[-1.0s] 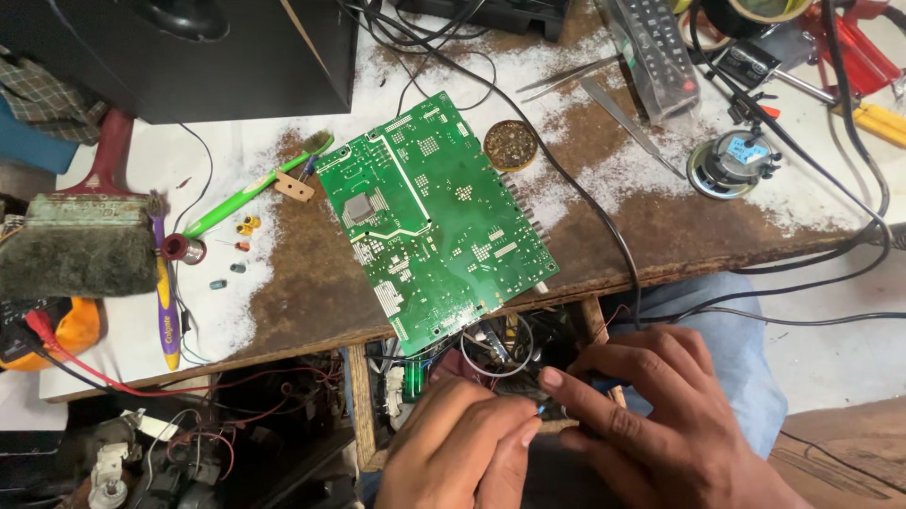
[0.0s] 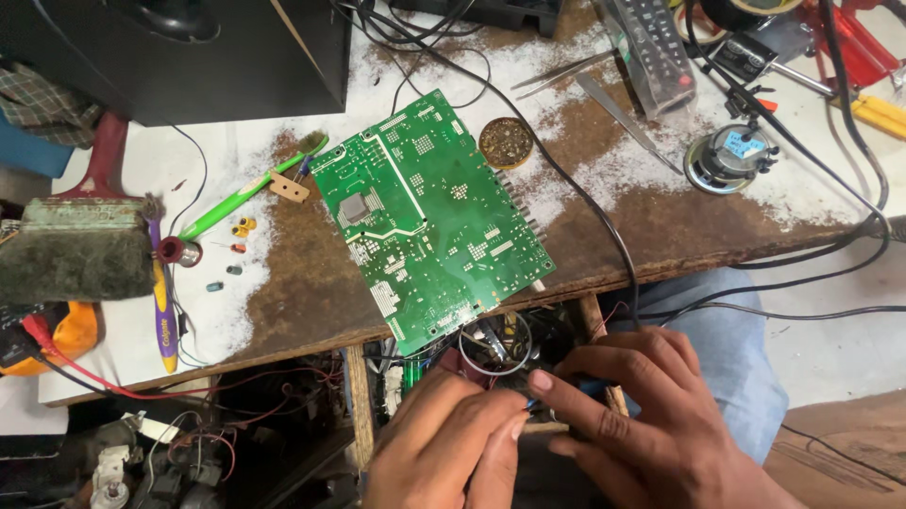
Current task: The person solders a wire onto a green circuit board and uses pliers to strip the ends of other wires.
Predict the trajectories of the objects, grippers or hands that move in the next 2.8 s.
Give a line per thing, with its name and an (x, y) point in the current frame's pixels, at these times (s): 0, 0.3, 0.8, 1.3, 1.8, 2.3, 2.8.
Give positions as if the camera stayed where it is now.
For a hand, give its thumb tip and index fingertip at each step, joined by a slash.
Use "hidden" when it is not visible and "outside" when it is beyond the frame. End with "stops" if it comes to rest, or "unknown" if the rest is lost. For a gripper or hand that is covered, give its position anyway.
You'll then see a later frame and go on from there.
small blue wire piece: (532, 404) (533, 407) (535, 409) (534, 414) (539, 419) (513, 420) (547, 428)
dark-handled pliers: (573, 392) (573, 392) (575, 392) (574, 397) (569, 428) (595, 419) (622, 411)
left hand: (513, 420)/(514, 403) (518, 421)/(517, 406) (517, 419)/(520, 405) (516, 419)/(516, 411) (527, 420)/(525, 409) (504, 421)/(502, 412) (532, 436)/(532, 415)
right hand: (550, 441)/(538, 378) (558, 440)/(543, 370) (560, 442)/(543, 370) (556, 446)/(533, 376) (563, 461)/(540, 385) (634, 427)/(620, 343) (580, 425)/(594, 389)

